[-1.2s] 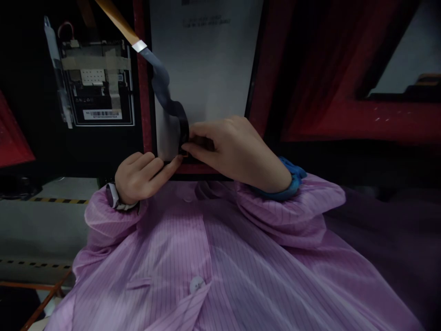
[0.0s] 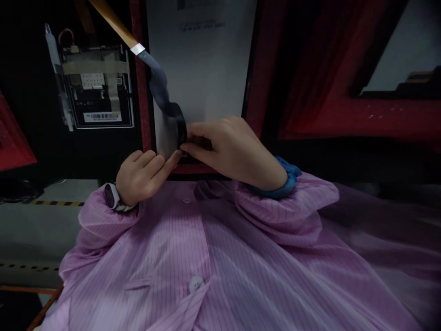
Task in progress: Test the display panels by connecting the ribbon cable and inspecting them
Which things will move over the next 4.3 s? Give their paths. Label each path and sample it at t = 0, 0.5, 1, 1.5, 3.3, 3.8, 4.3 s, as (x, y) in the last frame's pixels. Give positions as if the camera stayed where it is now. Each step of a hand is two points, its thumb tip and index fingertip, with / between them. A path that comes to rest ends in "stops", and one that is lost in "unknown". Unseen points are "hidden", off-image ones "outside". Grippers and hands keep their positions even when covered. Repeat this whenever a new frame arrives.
display panel: (200, 66) (200, 66) (200, 66) (187, 98) (83, 88) (82, 86) (87, 88)
black and orange ribbon cable: (158, 80) (157, 77) (148, 82) (117, 78) stops
left hand: (169, 163)/(190, 153) (169, 165)/(185, 154) (168, 167)/(175, 157) (126, 124)/(110, 99) unknown
right hand: (183, 145)/(188, 150) (186, 146)/(180, 135) (229, 152)/(237, 126) (221, 163)/(242, 133) (103, 195)/(108, 112) (111, 223)/(102, 123) (106, 196)/(84, 95)

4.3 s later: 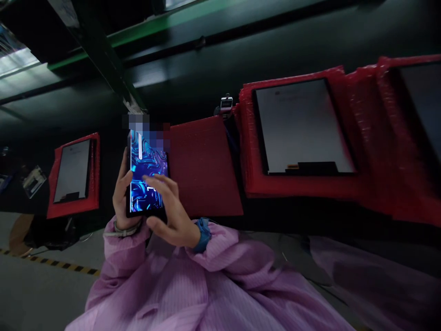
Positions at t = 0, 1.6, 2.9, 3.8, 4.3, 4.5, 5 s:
display panel: (148, 171) (152, 167) (156, 170) (182, 172) (188, 172) stops
black and orange ribbon cable: (159, 166) (159, 166) (159, 166) (159, 166) (175, 160) (178, 160) (171, 162)
left hand: (138, 188)/(135, 172) (118, 176)/(148, 155) (160, 190)/(158, 179) (156, 188)/(154, 176) (156, 144)/(162, 141) (166, 150)/(171, 151) (160, 150)/(163, 152)
right hand: (150, 209)/(151, 175) (143, 222)/(132, 195) (173, 213)/(162, 190) (204, 206)/(208, 182) (196, 173)/(196, 161) (173, 151)/(176, 156) (170, 159)/(169, 160)

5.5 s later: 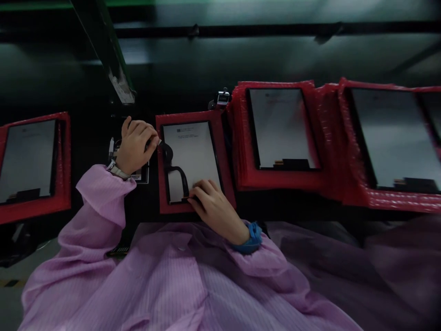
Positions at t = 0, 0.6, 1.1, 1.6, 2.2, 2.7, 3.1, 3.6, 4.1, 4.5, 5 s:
display panel: (192, 160) (192, 160) (192, 163) (194, 153) (203, 147) (350, 120) outside outside outside outside outside
black and orange ribbon cable: (167, 156) (167, 156) (151, 143) (166, 149) (166, 149) (166, 152) (169, 153) (169, 151) (168, 150) stops
left hand: (157, 137)/(157, 141) (155, 137)/(156, 139) (130, 119)/(126, 122) (184, 193)/(189, 174) (182, 193)/(176, 166) (170, 189)/(172, 166) (176, 187)/(182, 170) (176, 188)/(185, 170) (176, 188)/(183, 171) (177, 187)/(180, 175) (180, 187)/(177, 176)
right hand: (191, 197)/(190, 199) (190, 195)/(186, 196) (209, 187)/(215, 176) (205, 182)/(226, 156) (207, 176)/(212, 163) (395, 185)/(384, 168) outside outside outside outside outside

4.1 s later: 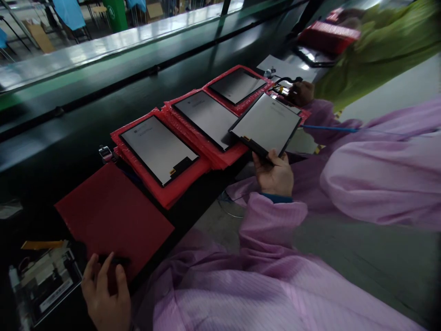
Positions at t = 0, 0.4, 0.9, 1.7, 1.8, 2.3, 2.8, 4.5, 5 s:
display panel: (266, 126) (271, 127) (282, 122) hidden hidden hidden hidden (316, 135) (316, 135)
black and orange ribbon cable: (77, 250) (78, 250) (79, 251) (73, 260) (73, 260) (73, 262) (72, 265) (56, 258) (56, 258)
red bubble wrap sheet: (114, 219) (114, 219) (114, 219) (114, 219) (114, 219) (114, 219) (114, 233) (222, 102) (235, 94)
left hand: (119, 267)/(112, 249) (119, 267)/(114, 252) (121, 264)/(115, 254) (126, 270)/(121, 258) (126, 270)/(121, 257) (127, 271)/(122, 258) (131, 270)/(125, 257) (146, 272)/(142, 257) (147, 267)/(145, 257)
right hand: (269, 150)/(280, 148) (272, 150)/(284, 149) (292, 146)/(292, 142) (168, 202)/(165, 200) (168, 209)/(165, 207) (164, 222)/(161, 213) (159, 241)/(158, 224) (277, 88)/(260, 98) unknown

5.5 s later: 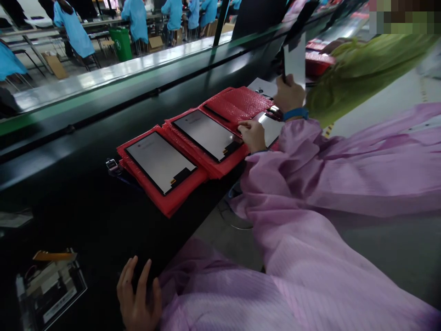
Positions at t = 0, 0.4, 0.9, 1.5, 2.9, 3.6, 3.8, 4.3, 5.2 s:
black and orange ribbon cable: (69, 257) (69, 257) (69, 257) (69, 257) (60, 295) (69, 283) stops
red bubble wrap sheet: (241, 104) (230, 112) (230, 112) (230, 112) hidden hidden hidden hidden hidden
display panel with red padding: (160, 162) (160, 162) (162, 164) (170, 203) (158, 235) (128, 239) (127, 238) (124, 240) (124, 241)
blue pen: (130, 182) (130, 182) (130, 182) (130, 182) (130, 182) (130, 182) (130, 182) (126, 187) (159, 274)
left hand: (151, 275)/(149, 263) (152, 274)/(150, 262) (154, 276)/(153, 260) (173, 237)/(164, 225) (129, 315)/(125, 289) outside/(90, 320) (118, 328)/(117, 306) (147, 304)/(132, 289) (172, 301)/(177, 302)
right hand: (237, 122)/(238, 122) (209, 172)/(218, 157) (174, 203)/(167, 198) (196, 255)/(186, 254) (186, 238)/(183, 229) (155, 239)/(151, 225) (157, 239)/(153, 224) (141, 192)/(137, 191) (165, 298)/(161, 303)

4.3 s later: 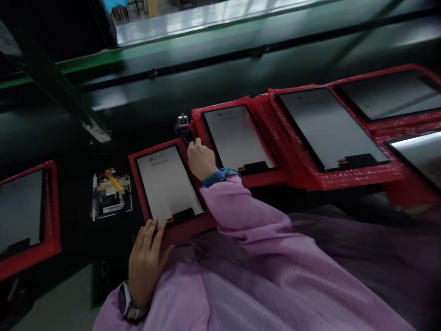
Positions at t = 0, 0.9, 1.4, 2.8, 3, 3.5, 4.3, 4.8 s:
blue pen: (188, 141) (209, 231) (262, 215) (209, 213) (288, 175) (282, 151) (236, 215) (220, 242)
blue pen cap: hidden (194, 251) (194, 258) (190, 251) (189, 250) (189, 247) (207, 247) (201, 254)
left hand: (170, 241)/(162, 224) (200, 255)/(198, 257) (194, 262)/(193, 279) (191, 257)/(193, 253) (189, 254)/(192, 249) (190, 248)/(193, 246) (206, 253)/(213, 237) (201, 259)/(213, 259)
right hand: (197, 152)/(192, 150) (200, 250)/(190, 250) (252, 200)/(255, 205) (203, 209)/(198, 207) (253, 162)/(258, 164) (255, 149)/(265, 159) (223, 214)/(223, 238) (206, 240)/(188, 249)

